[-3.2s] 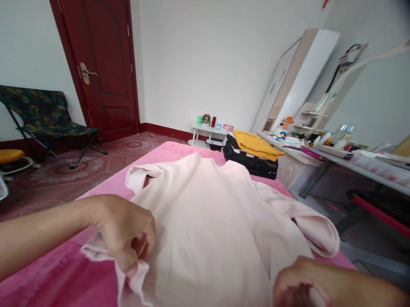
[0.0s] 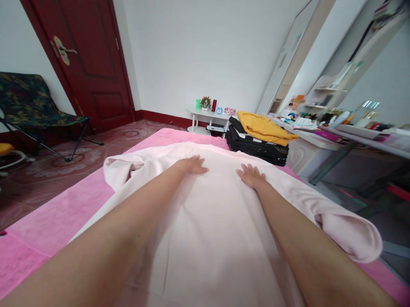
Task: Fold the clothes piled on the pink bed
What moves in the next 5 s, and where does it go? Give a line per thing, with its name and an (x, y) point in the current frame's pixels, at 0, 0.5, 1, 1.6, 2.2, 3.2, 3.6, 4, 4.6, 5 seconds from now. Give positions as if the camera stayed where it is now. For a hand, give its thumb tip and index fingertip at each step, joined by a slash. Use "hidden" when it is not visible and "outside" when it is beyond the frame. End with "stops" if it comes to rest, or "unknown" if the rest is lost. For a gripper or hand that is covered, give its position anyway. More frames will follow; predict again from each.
pale pink sweatshirt: (217, 217) (216, 218) (215, 219) (213, 218) (216, 218) (208, 213) (209, 213) (210, 212) (208, 212) (212, 219)
left hand: (209, 170)/(204, 160) (217, 174)/(211, 165) (211, 172)/(204, 160) (217, 183)/(218, 173) (228, 190)/(221, 172) unknown
right hand: (238, 169)/(243, 164) (235, 175)/(240, 170) (241, 181)/(244, 171) (228, 179)/(227, 171) (245, 172)/(249, 165) (248, 178)/(241, 172) (252, 169)/(253, 167) (263, 163)/(269, 167) (245, 164)/(245, 160) (282, 205)/(267, 194)

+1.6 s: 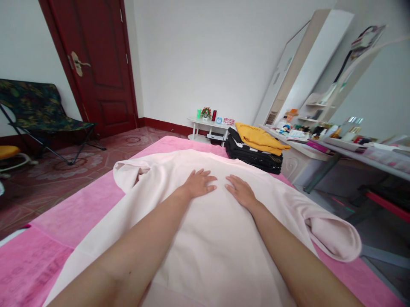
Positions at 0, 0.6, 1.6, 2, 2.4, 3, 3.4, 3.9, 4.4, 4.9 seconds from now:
left hand: (216, 188)/(217, 179) (226, 194)/(220, 179) unknown
right hand: (226, 185)/(225, 178) (242, 179)/(245, 173) (244, 185)/(238, 179) (248, 176)/(249, 175) (258, 171)/(264, 175) (241, 171)/(242, 168) (275, 209)/(261, 199) (321, 302)/(293, 273) (297, 251)/(292, 249) (213, 185)/(212, 177)

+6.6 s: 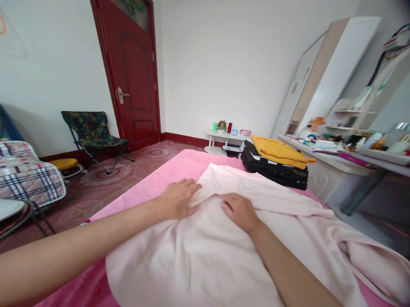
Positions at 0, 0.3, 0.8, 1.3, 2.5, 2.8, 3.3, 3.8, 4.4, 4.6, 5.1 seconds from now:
pale pink sweatshirt: (227, 232) (227, 232) (237, 234) (251, 236) (248, 216) (248, 213) (245, 213) (244, 241) (256, 231) (256, 232) (254, 235)
left hand: (195, 210)/(201, 191) (169, 227)/(168, 224) (200, 230)/(199, 228) (241, 222)/(237, 226) (233, 200)/(235, 201) (235, 199)/(236, 203) (229, 200)/(237, 201) (220, 184)/(225, 180) (223, 195)/(229, 192) (224, 195)/(229, 192) (233, 202)/(240, 199)
right hand: (223, 203)/(221, 198) (229, 196)/(228, 190) (234, 186)/(237, 174) (239, 193)/(240, 203) (254, 178)/(256, 177) (248, 176)/(246, 175) (218, 173)/(220, 169) (220, 195)/(219, 187) (262, 187)/(257, 186) (279, 198)/(279, 206) (313, 188)/(309, 190)

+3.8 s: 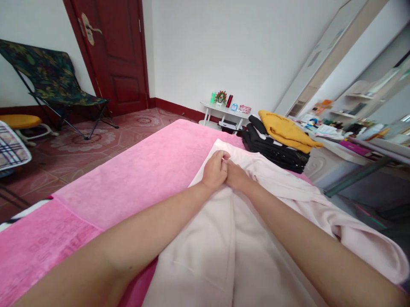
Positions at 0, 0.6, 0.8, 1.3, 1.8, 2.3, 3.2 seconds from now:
pale pink sweatshirt: (243, 222) (257, 213) (255, 212) (253, 215) (257, 216) (257, 210) (251, 221)
left hand: (224, 163)/(230, 159) (224, 174)/(231, 171) (225, 174)/(231, 172) (235, 183)/(242, 179) (234, 165)/(233, 161) (218, 154)/(215, 155) (221, 168)/(217, 158)
right hand: (220, 174)/(219, 165) (272, 170)/(265, 168) (285, 181)/(281, 189) (328, 175)/(318, 176) (327, 162)/(345, 146) (273, 279)/(230, 216) (276, 260)/(250, 227)

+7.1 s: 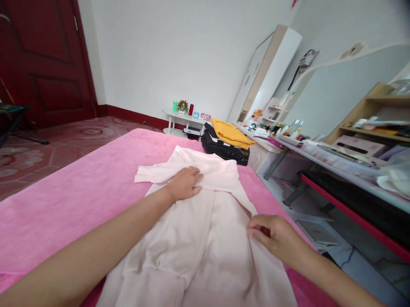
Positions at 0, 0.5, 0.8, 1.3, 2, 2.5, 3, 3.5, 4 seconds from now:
pale pink sweatshirt: (204, 217) (201, 212) (201, 212) (194, 212) (188, 210) (189, 201) (195, 194) (195, 196) (191, 204)
left hand: (201, 188)/(204, 180) (184, 177)/(193, 167) (187, 158)/(196, 155) (166, 155)/(173, 153) (154, 144)/(162, 145) (182, 163)/(184, 158) (205, 173)/(200, 164) (200, 168)/(188, 160) (185, 163)/(174, 156)
right hand: (251, 230)/(250, 235) (264, 261)/(259, 251) (266, 243)/(263, 234) (237, 239)/(238, 225) (200, 259)/(214, 253) (213, 177)/(213, 182) (222, 156)/(223, 152) (215, 156)/(213, 153) (211, 170)/(214, 166)

